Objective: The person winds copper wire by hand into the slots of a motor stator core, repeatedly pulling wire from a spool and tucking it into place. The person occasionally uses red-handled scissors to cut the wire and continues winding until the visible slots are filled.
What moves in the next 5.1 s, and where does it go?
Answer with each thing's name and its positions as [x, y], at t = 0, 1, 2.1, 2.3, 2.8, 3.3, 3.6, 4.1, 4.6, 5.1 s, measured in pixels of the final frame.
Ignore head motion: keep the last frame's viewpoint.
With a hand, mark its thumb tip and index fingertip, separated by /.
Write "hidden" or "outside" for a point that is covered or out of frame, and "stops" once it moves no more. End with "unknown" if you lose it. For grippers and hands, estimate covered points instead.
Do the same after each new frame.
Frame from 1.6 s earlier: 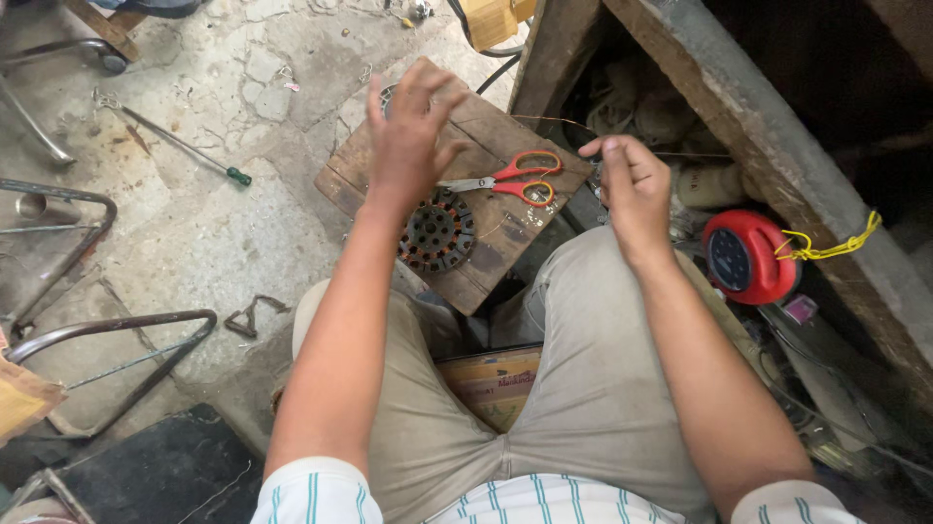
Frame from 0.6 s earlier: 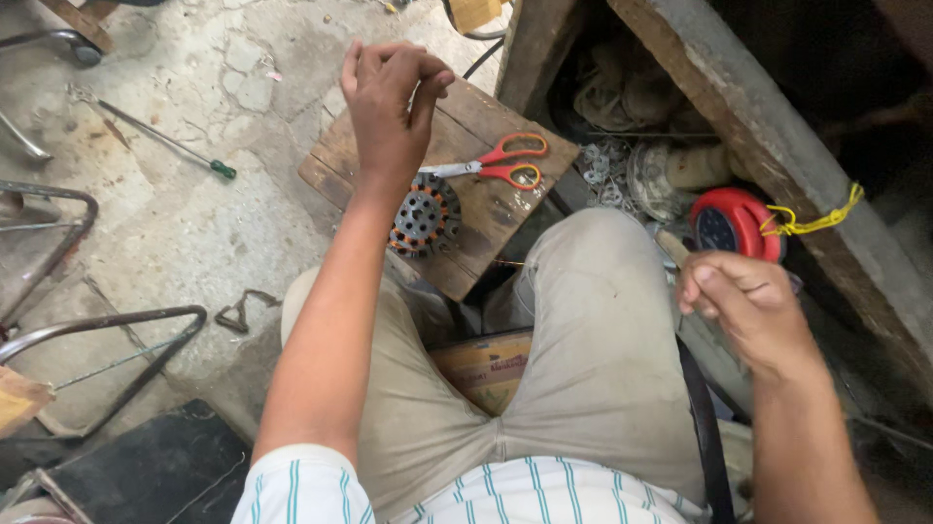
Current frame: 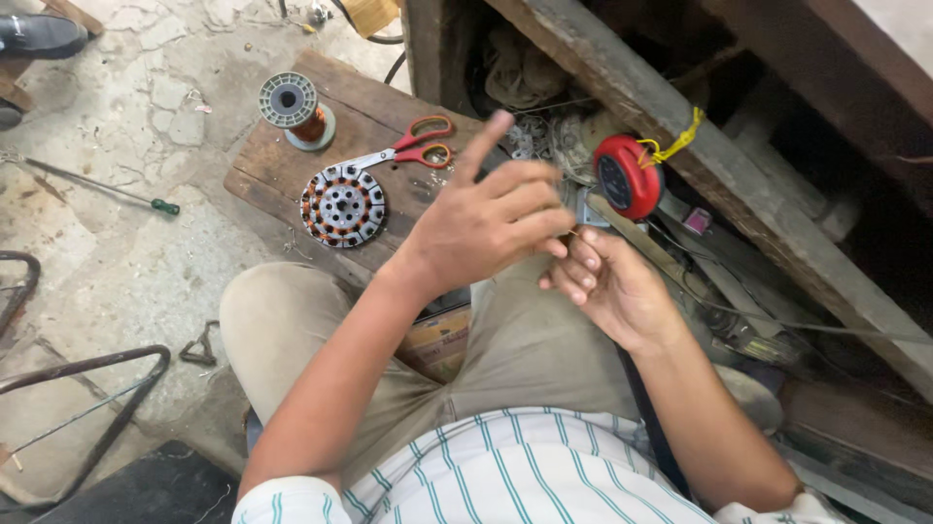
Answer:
thin copper wire strand: [574, 231] [504, 289] [496, 261] [501, 262] [411, 265] [442, 261] [485, 257] [496, 233] [443, 263] [377, 301]
left hand: [556, 246]/[565, 213] [521, 137]/[529, 98] [385, 252]/[394, 246] [400, 263]/[404, 260] [401, 266]/[400, 258] [407, 257]/[400, 255] [404, 259]/[395, 256] [395, 252]/[392, 245] [410, 256]/[401, 253] [409, 261]/[405, 253]
right hand: [590, 229]/[598, 266] [565, 270]/[557, 297] [570, 257]/[565, 260] [574, 248]/[568, 251] [424, 296]/[418, 253] [495, 281]/[493, 274] [568, 267]/[555, 254] [629, 227]/[605, 220] outside outside

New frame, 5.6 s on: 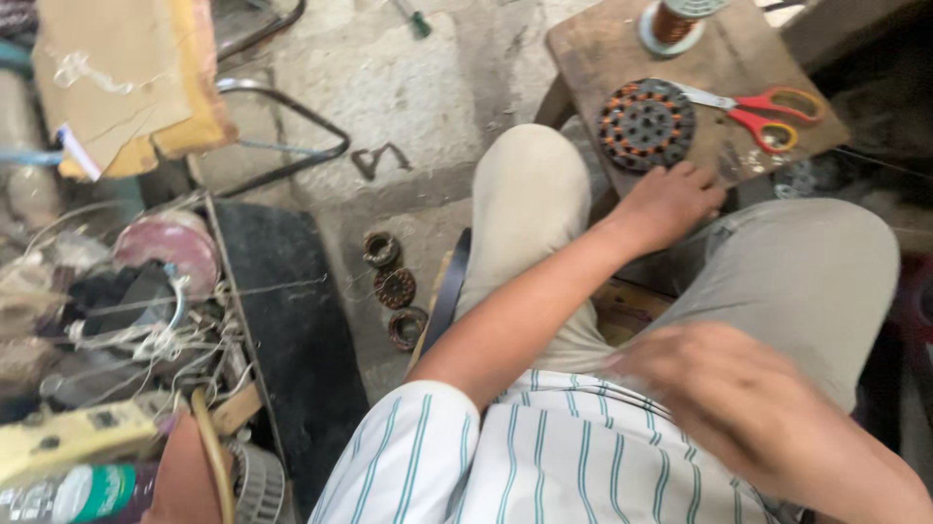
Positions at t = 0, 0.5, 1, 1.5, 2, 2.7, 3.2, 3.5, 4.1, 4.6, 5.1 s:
round motor stator core with copper windings: [646, 125] [646, 125] [646, 125] [646, 125] [657, 120] [702, 49] outside outside [722, 2] [730, 7] [739, 14]
thin copper wire strand: [745, 215] [733, 198] [668, 171] [689, 158] [681, 167] [726, 100] [747, 75] [737, 77] [720, 87] [708, 95] [723, 98]
left hand: [705, 219]/[712, 203] [711, 225]/[714, 219] [724, 238]/[730, 234] [665, 79]/[647, 61] [644, 106]/[609, 96] [692, 98]/[657, 42] [719, 70]/[681, 6] [718, 63]/[684, 5] [723, 65]/[690, 15] [717, 61]/[687, 16] [720, 81]/[688, 7]
right hand: [652, 409]/[614, 363] [748, 233]/[760, 190] [675, 174]/[680, 180] [696, 157]/[700, 162] [686, 166]/[694, 162] [731, 126]/[724, 100] [761, 81]/[760, 82] [745, 85]/[746, 101] [723, 95]/[731, 111] [709, 107]/[710, 106] [756, 87]/[727, 102]

